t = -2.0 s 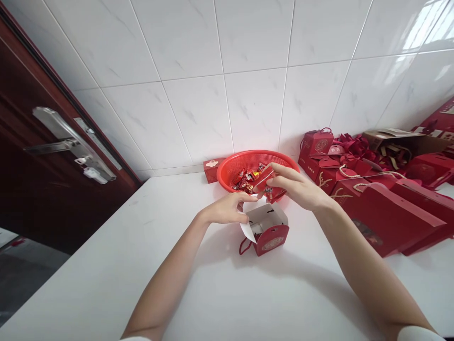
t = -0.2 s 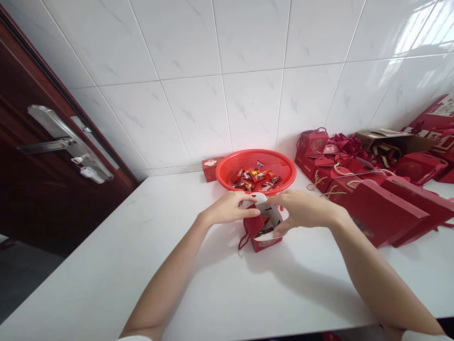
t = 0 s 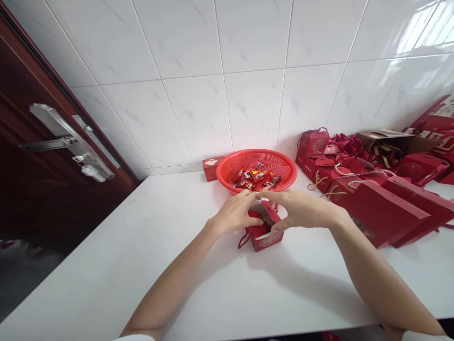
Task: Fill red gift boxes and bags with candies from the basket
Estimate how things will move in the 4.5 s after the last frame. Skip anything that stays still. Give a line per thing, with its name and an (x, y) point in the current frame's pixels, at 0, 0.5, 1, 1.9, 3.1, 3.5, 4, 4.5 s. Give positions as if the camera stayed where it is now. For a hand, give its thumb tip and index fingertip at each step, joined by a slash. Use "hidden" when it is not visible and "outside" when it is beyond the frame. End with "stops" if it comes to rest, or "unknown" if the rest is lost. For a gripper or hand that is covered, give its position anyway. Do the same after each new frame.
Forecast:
red gift box with round gold emblem: (265, 228) (266, 229) (264, 226) (270, 219) (297, 190) (328, 143) (326, 147) (324, 148)
left hand: (263, 221)/(262, 206) (275, 220)/(265, 214) (266, 224)/(263, 214) (255, 191)/(256, 178) (270, 201)/(267, 195) (280, 236)/(281, 234) (277, 233)/(280, 233) (277, 233)/(280, 233)
right hand: (272, 230)/(254, 198) (273, 229)/(272, 214) (276, 222)/(270, 217) (279, 189)/(283, 194) (299, 151)/(301, 157) (332, 117)/(333, 116) (328, 123)/(327, 127) (321, 123)/(322, 129)

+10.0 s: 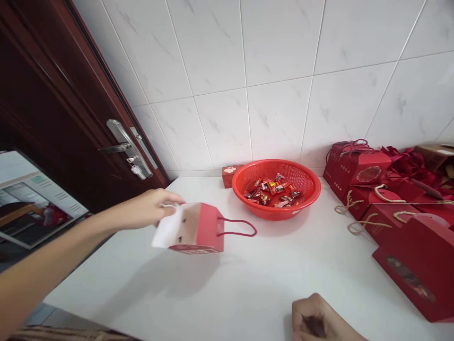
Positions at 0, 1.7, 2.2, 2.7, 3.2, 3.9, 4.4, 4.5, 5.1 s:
red gift box with white label: (193, 229) (279, 247) stops
bunch of red and pink candy packets: hidden hidden hidden hidden (280, 184) (332, 219) (329, 222) stops
right hand: (287, 340)/outside (315, 226)/(307, 230) (310, 228)/(308, 237) (307, 229)/(307, 237) (309, 227)/(307, 233) (336, 213)/(331, 224) (331, 215)/(330, 229) (331, 215)/(333, 231) (330, 216)/(323, 226)

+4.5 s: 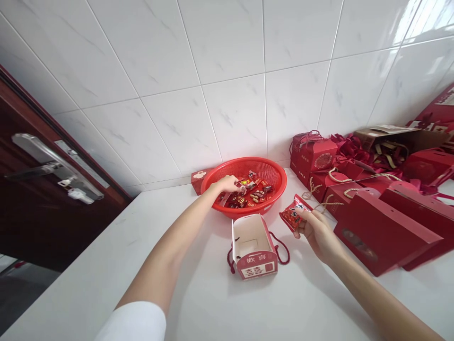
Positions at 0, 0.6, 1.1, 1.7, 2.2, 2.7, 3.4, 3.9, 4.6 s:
bunch of red and pink candy packets: (295, 214) (295, 215) (296, 212) (301, 211) (301, 212) (298, 214) (298, 216) (298, 218) (262, 210)
small red wrapped candy: hidden hidden hidden hidden hidden hidden hidden (242, 192) (247, 246)
left hand: (241, 192)/(237, 190) (259, 180)/(253, 181) (296, 201)/(289, 199) (236, 189)/(241, 190) (230, 189)/(239, 187) (244, 186)/(247, 180) (263, 199)/(265, 195) (251, 191)/(247, 188) (242, 241)/(250, 234)
right hand: (294, 208)/(298, 222) (293, 209)/(289, 219) (297, 207)/(288, 200) (300, 205)/(292, 206) (299, 205)/(290, 205) (296, 208)/(290, 210) (296, 209)/(288, 208) (294, 210)/(290, 213) (262, 207)/(261, 206)

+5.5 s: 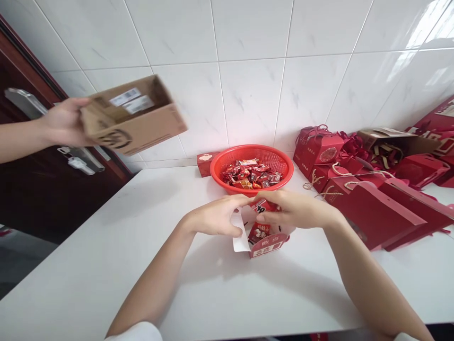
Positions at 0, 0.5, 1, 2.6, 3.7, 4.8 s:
red gift box with white label: (263, 234) (261, 233) (260, 229) (259, 232) (255, 233) (269, 225)
bunch of red and pink candy packets: (261, 223) (254, 230) (254, 230) hidden hidden hidden
left hand: (241, 231)/(263, 206) (240, 232)/(264, 199) (253, 222)/(261, 199) (260, 229)/(254, 222) (260, 214)/(260, 192) (271, 222)/(265, 190)
right hand: (258, 218)/(254, 213) (269, 217)/(262, 208) (269, 215)/(278, 218) unknown

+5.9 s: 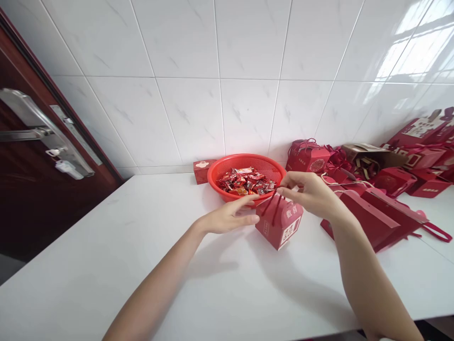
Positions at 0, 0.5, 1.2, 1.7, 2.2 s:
red gift box with white label: (279, 221) (333, 158) (329, 165) (328, 169) (327, 169)
left hand: (261, 219)/(263, 198) (254, 228)/(251, 228) (251, 223)/(249, 222) stops
right hand: (279, 189)/(284, 194) (338, 118)/(344, 119) (330, 140)/(334, 139) (318, 154)/(327, 154) (318, 168)/(330, 156)

